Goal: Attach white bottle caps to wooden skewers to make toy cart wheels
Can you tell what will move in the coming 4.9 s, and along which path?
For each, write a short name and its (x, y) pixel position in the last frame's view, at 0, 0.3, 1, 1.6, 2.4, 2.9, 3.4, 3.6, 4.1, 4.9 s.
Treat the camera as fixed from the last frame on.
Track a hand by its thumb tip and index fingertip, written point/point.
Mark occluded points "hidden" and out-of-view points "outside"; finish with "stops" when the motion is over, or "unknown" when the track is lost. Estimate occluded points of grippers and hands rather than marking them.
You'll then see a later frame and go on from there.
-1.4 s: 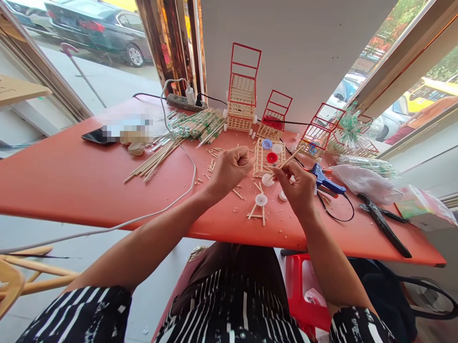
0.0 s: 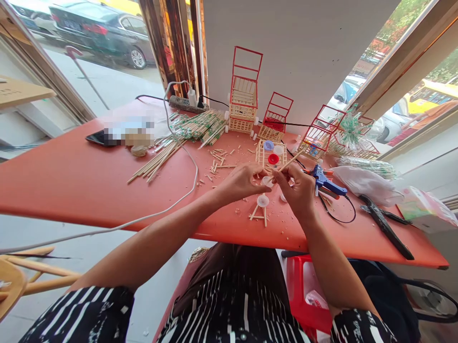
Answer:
left hand: (269, 189)/(267, 183) (269, 188)/(269, 182) (270, 190)/(272, 179) (270, 166)/(268, 173) (263, 157)/(268, 163) (269, 159)/(271, 172) (267, 163)/(267, 172) (272, 166)/(269, 176) (272, 175)/(270, 173) (268, 190)/(271, 183)

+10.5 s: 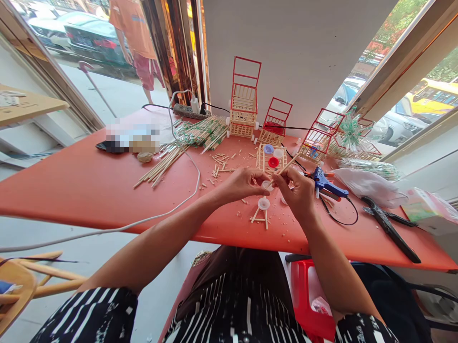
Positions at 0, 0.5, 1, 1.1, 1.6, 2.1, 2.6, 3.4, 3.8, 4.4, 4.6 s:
wooden skewer: (285, 169) (285, 169) (285, 168) (285, 168) (285, 168) (285, 168) (293, 172) (271, 161) (274, 158) (290, 167) (284, 170)
white bottle cap: (268, 186) (267, 186) (268, 187) (268, 187) (268, 185) (267, 186) (274, 168) (281, 136) (289, 133) (309, 152) (298, 153)
left hand: (269, 193)/(272, 187) (269, 194)/(272, 186) (273, 180)/(272, 185) (271, 174)/(269, 184) (270, 191)/(274, 184) (270, 191)/(272, 186) (267, 170)/(267, 163) (277, 181)/(269, 187) (273, 178)/(267, 185) (274, 186)/(270, 191) (274, 189)/(271, 189)
right hand: (273, 175)/(276, 184) (273, 175)/(276, 184) (274, 174)/(276, 184) (274, 174)/(276, 183) (274, 173)/(276, 183) (274, 173)/(276, 182) (284, 171)/(278, 169) (274, 178)/(267, 151) (276, 172)/(275, 165) (279, 171)/(275, 180) (273, 173)/(274, 184)

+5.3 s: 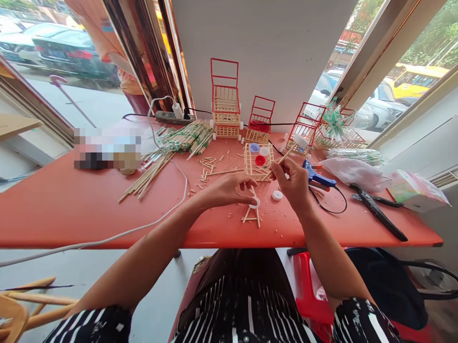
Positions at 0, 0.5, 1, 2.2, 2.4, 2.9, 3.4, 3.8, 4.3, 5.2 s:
wooden skewer: (283, 159) (286, 157) (250, 191) (226, 187) (227, 187) (233, 197) stops
white bottle cap: (301, 142) (299, 137) (246, 175) hidden hidden hidden hidden hidden hidden hidden
white bottle cap: (255, 202) (254, 203) (226, 147) (228, 147) (231, 149) (237, 158) (235, 154) (245, 165) (252, 172) (250, 170)
left hand: (260, 203)/(258, 191) (253, 207)/(255, 203) (233, 152)/(228, 146) (236, 151)/(231, 146) (238, 154)/(233, 149) (246, 161)/(242, 157) (242, 160)/(237, 152) (251, 172)/(248, 162) (259, 180)/(256, 169) (257, 181)/(252, 167)
right hand: (270, 163)/(271, 172) (279, 161)/(285, 175) (254, 199)/(263, 208) (231, 192)/(240, 198) (234, 192)/(243, 198) (240, 176)/(244, 162) (310, 181)/(305, 193) (318, 181)/(318, 170) (316, 179)/(314, 174) (313, 182)/(311, 170)

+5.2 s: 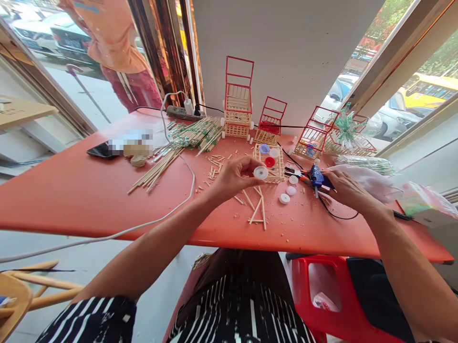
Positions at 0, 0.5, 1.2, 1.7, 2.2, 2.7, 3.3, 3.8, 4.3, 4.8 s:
blue hot glue gun: (320, 179) (335, 169) (332, 176) (285, 155) (275, 159) (277, 164) (278, 165) (275, 170) (279, 167) (278, 166)
left hand: (267, 183)/(263, 170) (266, 180)/(259, 168) (259, 161)/(259, 172) (260, 159)/(262, 171) (260, 162)/(258, 178) (262, 168)/(260, 179) (263, 167)/(264, 178) (264, 171)/(265, 179) (268, 168)/(263, 169) (264, 172)/(264, 168)
right hand: (320, 188)/(319, 176) (336, 177)/(332, 169) (322, 188)/(314, 190) (267, 170)/(272, 164) (262, 172)/(265, 167) (262, 175)/(266, 170) (263, 176)/(267, 171) (263, 179)/(268, 177) (264, 175)/(268, 175) (263, 173)/(269, 178)

